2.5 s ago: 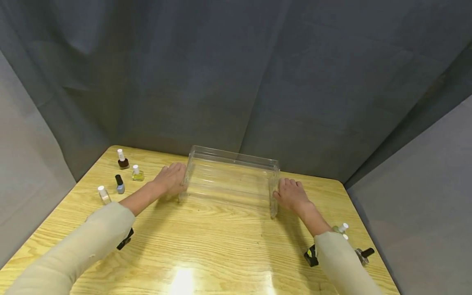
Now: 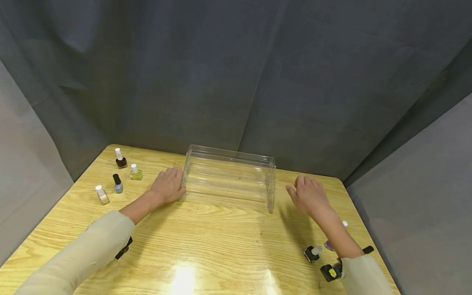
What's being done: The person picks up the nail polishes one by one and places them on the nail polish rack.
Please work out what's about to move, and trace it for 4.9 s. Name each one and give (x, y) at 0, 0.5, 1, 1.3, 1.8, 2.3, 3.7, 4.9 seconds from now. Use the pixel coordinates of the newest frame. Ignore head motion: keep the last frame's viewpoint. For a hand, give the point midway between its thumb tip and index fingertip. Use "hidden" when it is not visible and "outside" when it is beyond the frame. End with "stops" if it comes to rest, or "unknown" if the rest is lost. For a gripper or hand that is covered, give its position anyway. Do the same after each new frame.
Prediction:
black nail polish bottle with white cap: (313, 253) (313, 253) (313, 253) (313, 253) (313, 253) (310, 253) (287, 206) (237, 164)
right hand: (298, 188) (309, 204) (315, 223) (317, 237) (316, 245) (316, 249) (293, 205) (244, 164)

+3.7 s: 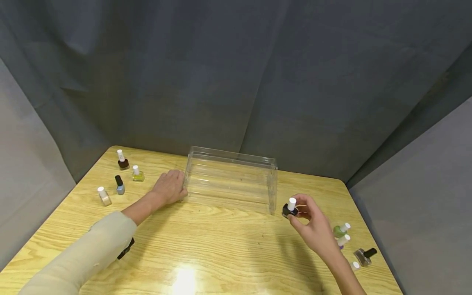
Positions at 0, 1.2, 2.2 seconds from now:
black nail polish bottle with white cap: (290, 208) (239, 166) (207, 147)
right hand: (295, 206) (246, 165) (216, 146)

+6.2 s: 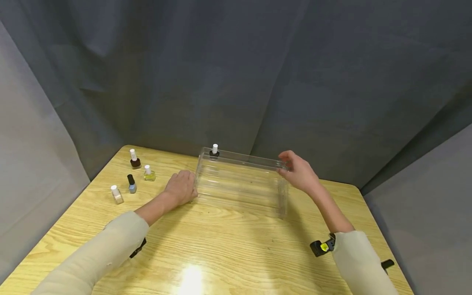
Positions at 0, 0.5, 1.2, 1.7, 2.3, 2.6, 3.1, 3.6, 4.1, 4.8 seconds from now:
mauve nail polish bottle with white cap: hidden (360, 282) (360, 282) (360, 282) (360, 282) (360, 282) (361, 281) (360, 280) (357, 276) (358, 259)
right hand: (284, 163) (313, 171) (366, 205) (375, 239) (369, 260) (364, 266) (358, 272) (357, 273) (359, 270) (360, 253)

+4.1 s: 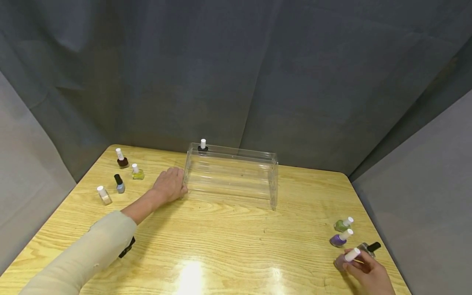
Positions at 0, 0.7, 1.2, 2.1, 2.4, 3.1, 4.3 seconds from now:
mauve nail polish bottle with white cap: (345, 260) (344, 244) (329, 222) (293, 189) (281, 181) (258, 161) (238, 146)
right hand: (348, 254) (347, 238) (334, 215) (299, 185) (288, 178) (265, 158) (245, 144)

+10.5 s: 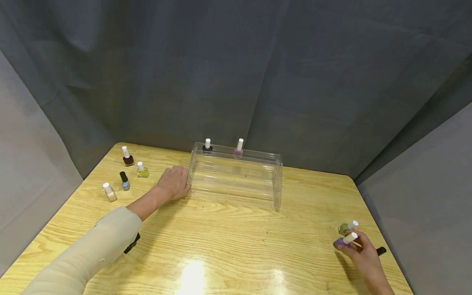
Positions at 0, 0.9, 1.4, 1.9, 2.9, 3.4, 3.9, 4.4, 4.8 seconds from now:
bright purple nail polish bottle with white cap: (344, 242) (340, 239) (333, 221) (318, 193) (286, 159) (278, 152) (276, 151) stops
right hand: (345, 235) (342, 234) (336, 216) (322, 190) (292, 158) (284, 151) (282, 150) stops

